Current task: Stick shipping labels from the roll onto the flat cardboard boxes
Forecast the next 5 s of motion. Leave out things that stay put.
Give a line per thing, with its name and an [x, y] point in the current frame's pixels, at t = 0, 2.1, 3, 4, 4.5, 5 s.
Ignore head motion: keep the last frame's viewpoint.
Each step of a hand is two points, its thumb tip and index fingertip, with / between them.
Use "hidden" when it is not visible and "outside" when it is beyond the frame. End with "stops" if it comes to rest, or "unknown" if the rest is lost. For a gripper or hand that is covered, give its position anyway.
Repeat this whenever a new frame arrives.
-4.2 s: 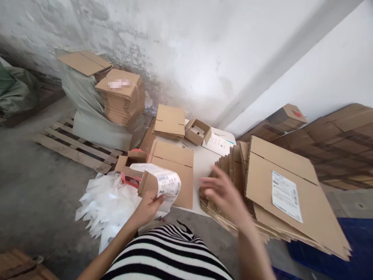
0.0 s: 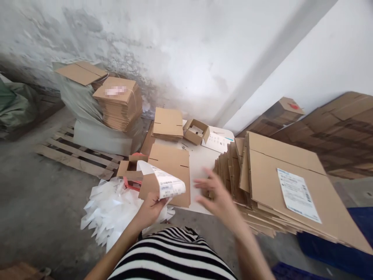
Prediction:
strip of shipping labels: [166, 183] [167, 183] [144, 183] [165, 179] [152, 192] [146, 193]
left hand: [169, 199]/[171, 188] [171, 198]/[176, 193] [146, 187]/[146, 187] [168, 196]/[169, 183] [150, 183]/[157, 178] [144, 186]/[151, 182]

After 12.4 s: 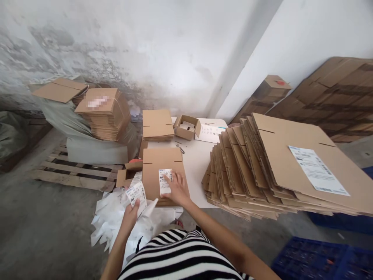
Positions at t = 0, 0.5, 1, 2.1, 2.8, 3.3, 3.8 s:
strip of shipping labels: [136, 197] [139, 198] [154, 190] [143, 194] [140, 196] [151, 196] [133, 211]
flat cardboard box: [164, 175] [181, 170] [311, 162] [311, 162] hidden hidden hidden
flat cardboard box: hidden hidden [164, 175] [164, 175] [220, 170] [294, 164] [294, 164]
left hand: [139, 200]/[139, 198] [140, 197]/[141, 195] [158, 200]/[158, 190] [143, 201]/[146, 199] [139, 196]/[138, 187] [159, 210]/[167, 207] [121, 205]/[125, 200]
right hand: [163, 192]/[166, 175] [209, 180]/[208, 173] unknown

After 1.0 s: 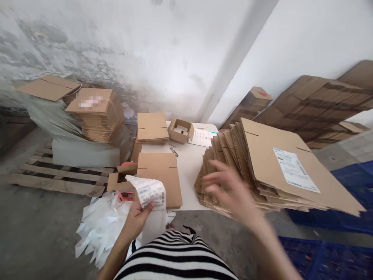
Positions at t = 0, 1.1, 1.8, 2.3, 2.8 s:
strip of shipping labels: [149, 192] [136, 197] [134, 199] [147, 197] [125, 215]
flat cardboard box: [160, 175] [160, 175] [214, 170] [277, 165] [277, 165]
left hand: [154, 202]/[153, 192] [137, 204]/[140, 203] [133, 198]/[132, 190] [154, 212]/[162, 208] [113, 209]/[118, 204]

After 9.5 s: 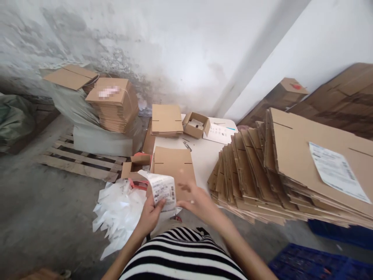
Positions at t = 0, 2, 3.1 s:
strip of shipping labels: [161, 191] [176, 186] [148, 186]
left hand: [162, 198]/[162, 188] [177, 204]/[181, 198] [149, 195]/[150, 194]

